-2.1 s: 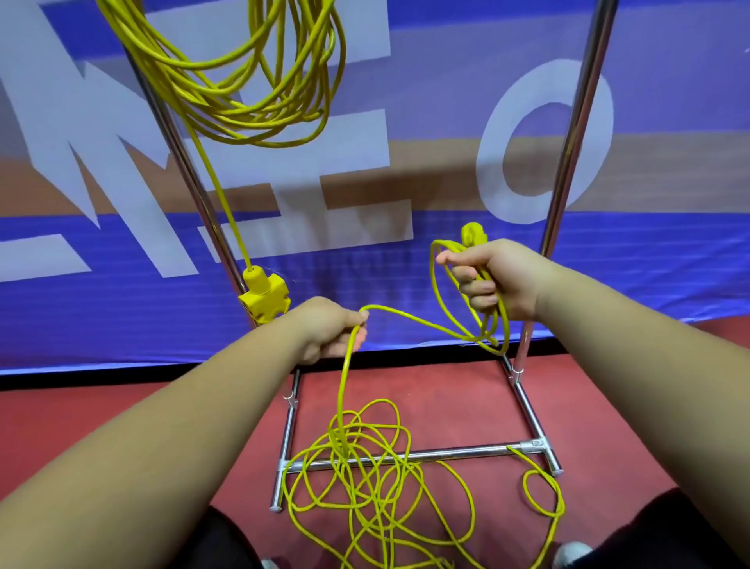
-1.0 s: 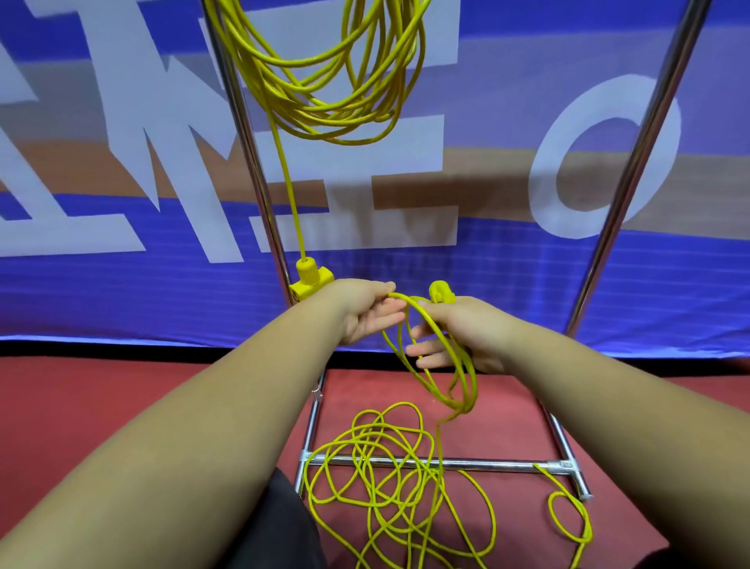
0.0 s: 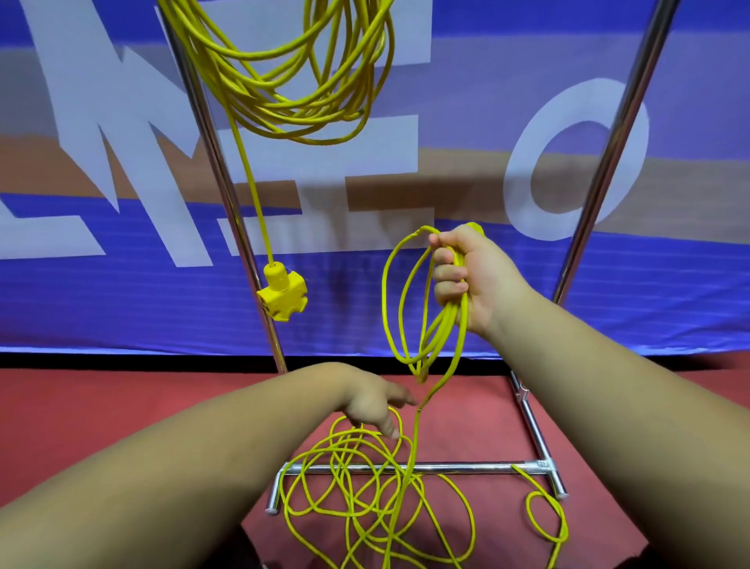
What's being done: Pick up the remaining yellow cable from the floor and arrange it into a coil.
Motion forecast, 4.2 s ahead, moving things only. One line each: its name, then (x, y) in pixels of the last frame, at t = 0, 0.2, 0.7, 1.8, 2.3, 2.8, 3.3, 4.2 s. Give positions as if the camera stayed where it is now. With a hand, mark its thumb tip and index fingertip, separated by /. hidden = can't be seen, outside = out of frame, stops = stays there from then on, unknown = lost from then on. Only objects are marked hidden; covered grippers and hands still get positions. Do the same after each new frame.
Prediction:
yellow electrical cable: (439, 334) (446, 335) (455, 333) (487, 346) (470, 342) (459, 368) (448, 358) (473, 338)
left hand: (397, 433)/(414, 397) (401, 453)/(409, 442) (450, 444)/(443, 461) (358, 459)/(352, 470) (386, 317)/(382, 317) (393, 276)/(389, 274) (397, 272)/(397, 280) (408, 462)/(417, 464)
right hand: (436, 240)/(431, 239) (445, 238)/(433, 235) (461, 222)/(437, 240) (462, 261)/(450, 264) (427, 288)/(427, 297) (417, 307)/(423, 325) (411, 278)/(408, 307) (470, 241)/(451, 247)

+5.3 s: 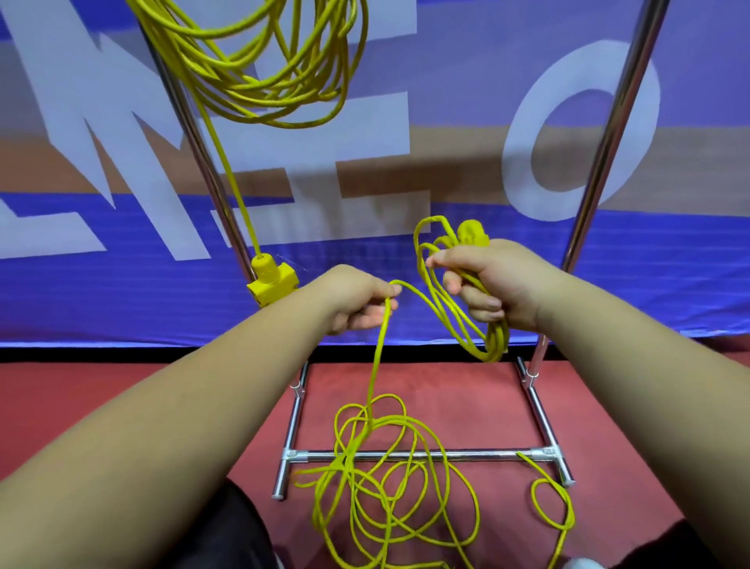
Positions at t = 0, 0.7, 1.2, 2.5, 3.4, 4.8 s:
yellow electrical cable: (486, 334) (430, 348) (421, 352) (434, 337) (495, 340) (534, 352)
left hand: (396, 289)/(395, 295) (367, 247)/(376, 247) (365, 318)/(376, 315) (416, 380)/(425, 373) (293, 407)/(293, 400) (421, 356)/(388, 351)
right hand: (433, 255)/(437, 281) (388, 285)/(401, 294) (395, 273)/(406, 284) (421, 246)/(431, 272) (474, 234)/(487, 256) (457, 282)/(480, 292)

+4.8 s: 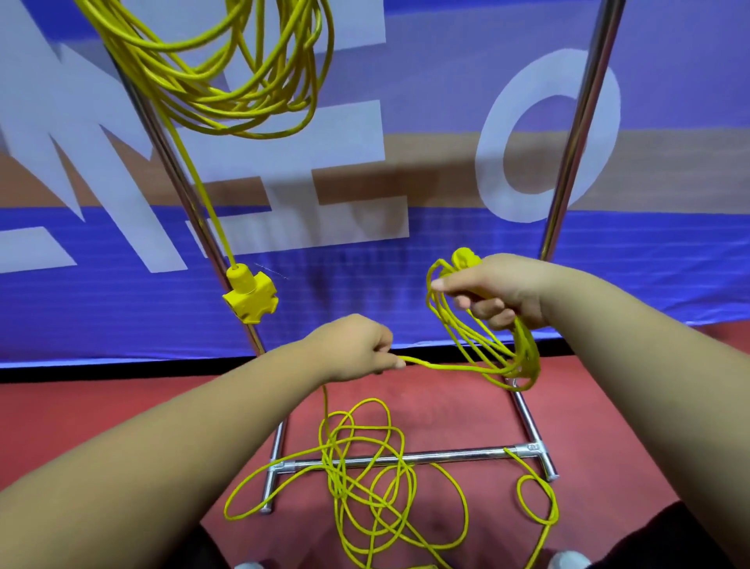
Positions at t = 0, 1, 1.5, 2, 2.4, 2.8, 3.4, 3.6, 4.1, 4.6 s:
yellow electrical cable: (510, 352) (451, 393) (438, 403) (436, 397) (441, 376) (425, 380) (430, 355) (434, 345) (452, 329) (442, 325)
left hand: (402, 361)/(368, 357) (366, 341)/(348, 331) (357, 345)/(369, 368) (332, 350)/(346, 348) (335, 341)/(349, 332) (374, 302)/(362, 312) (377, 259)/(376, 279) (386, 257)/(382, 275) (359, 266)/(358, 274) (398, 285)/(381, 264)
right hand: (433, 286)/(456, 296) (375, 343)/(382, 345) (363, 357)/(376, 349) (372, 349)/(385, 358) (395, 324)/(410, 328) (387, 320)/(386, 322) (381, 263)/(382, 304) (387, 261)/(392, 290) (413, 233)/(422, 272) (419, 241)/(422, 263)

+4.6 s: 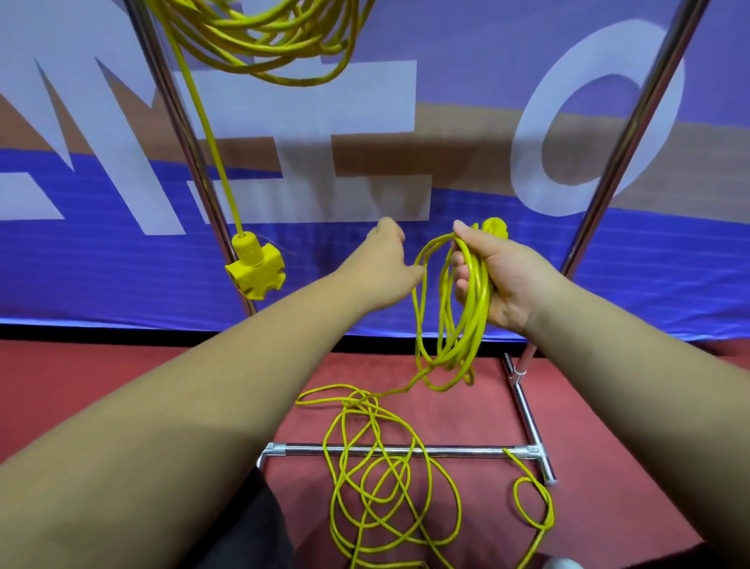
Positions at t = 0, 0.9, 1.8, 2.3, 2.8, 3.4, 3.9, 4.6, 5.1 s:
yellow electrical cable: (469, 319) (480, 319) (453, 338) (465, 341) (473, 348) (498, 315) (526, 352) (454, 338) (481, 340)
left hand: (419, 271)/(402, 246) (432, 330)/(427, 350) (413, 238)/(416, 266) (404, 238)/(406, 265) (397, 252)/(398, 271) (384, 425)/(396, 423) (397, 301)/(395, 317) (400, 246)/(404, 247) (434, 388)/(439, 380)
right hand: (451, 224)/(452, 248) (471, 230)/(462, 246) (422, 252)/(421, 291) (419, 246)/(433, 276) (439, 239)/(453, 259) (526, 174)/(524, 198) (479, 236)/(483, 261) (429, 252)/(422, 283) (471, 231)/(475, 253)

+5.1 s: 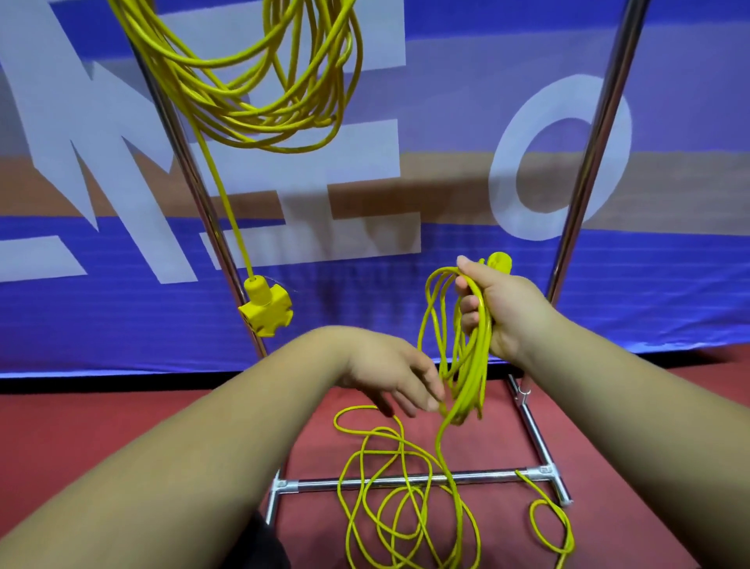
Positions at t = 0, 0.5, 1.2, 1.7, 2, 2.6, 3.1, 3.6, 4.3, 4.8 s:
yellow electrical cable: (472, 358) (488, 350) (474, 343) (470, 351) (474, 340) (489, 338) (480, 342) (486, 339) (454, 351) (470, 352)
left hand: (433, 406)/(438, 398) (458, 340)/(459, 344) (464, 371)/(461, 376) (420, 473)/(427, 472) (379, 489)/(386, 491) (393, 299)/(366, 318) (355, 284)/(372, 290) (370, 241)/(381, 209) (369, 273)/(379, 267) (412, 367)/(394, 378)
right hand: (454, 260)/(459, 280) (489, 254)/(467, 270) (453, 267)/(455, 275) (445, 245)/(443, 266) (453, 225)/(449, 243) (453, 243)/(465, 263) (442, 276)/(466, 287) (455, 281)/(451, 286) (421, 244)/(421, 278) (443, 260)/(442, 270)

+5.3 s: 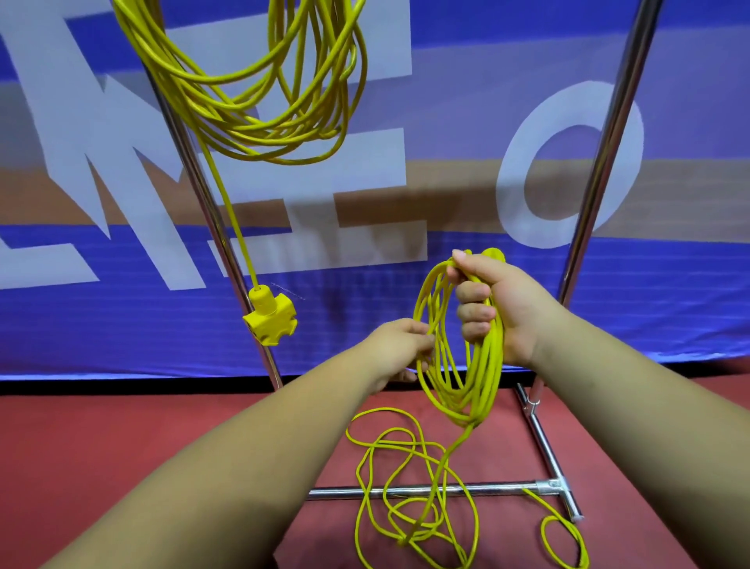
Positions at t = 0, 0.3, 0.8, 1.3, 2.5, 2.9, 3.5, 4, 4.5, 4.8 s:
yellow electrical cable: (484, 364) (492, 363) (474, 365) (478, 369) (481, 363) (491, 361) (492, 344) (486, 334) (478, 349) (476, 350)
left hand: (432, 340)/(435, 339) (403, 331)/(407, 319) (411, 305)/(391, 330) (446, 402)/(449, 391) (423, 395)/(430, 380) (439, 354)/(430, 358) (379, 261)/(389, 270) (395, 262)/(385, 262) (430, 277)/(427, 270) (412, 258)/(409, 260)
right hand: (452, 251)/(451, 275) (462, 255)/(460, 276) (449, 250)/(443, 274) (485, 257)/(475, 283) (454, 272)/(457, 284) (457, 255)/(462, 279) (463, 253)/(456, 277) (460, 260)/(445, 274) (446, 271)/(430, 286) (434, 279)/(426, 301)

